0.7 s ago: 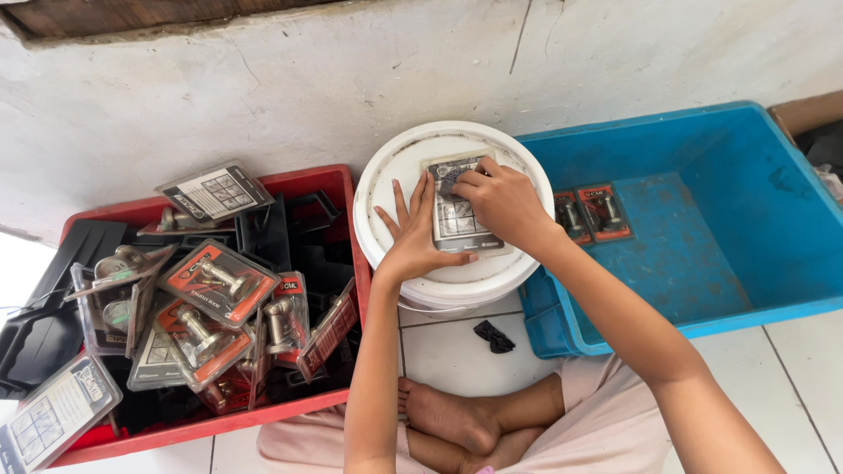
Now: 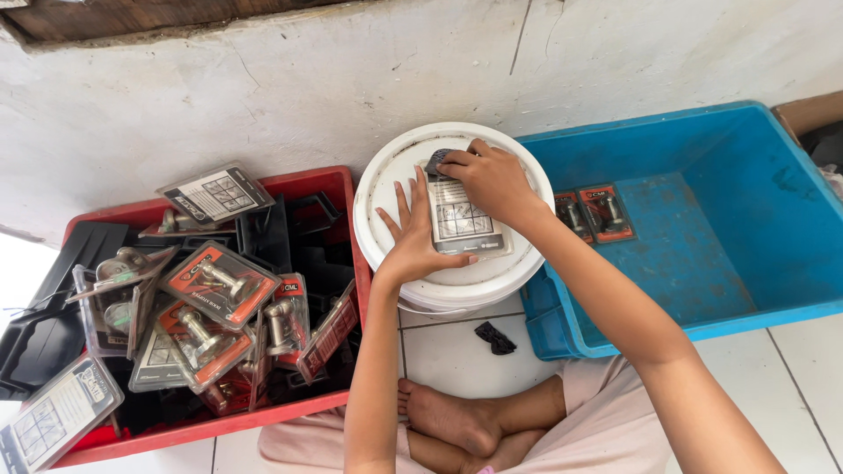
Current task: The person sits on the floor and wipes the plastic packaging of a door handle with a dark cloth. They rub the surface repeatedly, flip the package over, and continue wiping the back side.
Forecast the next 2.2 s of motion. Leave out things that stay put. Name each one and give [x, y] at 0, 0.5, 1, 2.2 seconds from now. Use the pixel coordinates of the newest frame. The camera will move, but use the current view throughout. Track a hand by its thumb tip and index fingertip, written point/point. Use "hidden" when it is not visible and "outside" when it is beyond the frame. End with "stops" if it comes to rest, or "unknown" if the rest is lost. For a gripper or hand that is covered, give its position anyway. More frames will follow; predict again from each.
dark cloth: [440, 162] [490, 170] [491, 179] [508, 241]
left hand: [483, 266]/[419, 169] [482, 266]/[430, 176] stops
right hand: [462, 172]/[448, 174] [508, 183]/[494, 186] [509, 201]/[492, 194] [524, 273]/[499, 252]

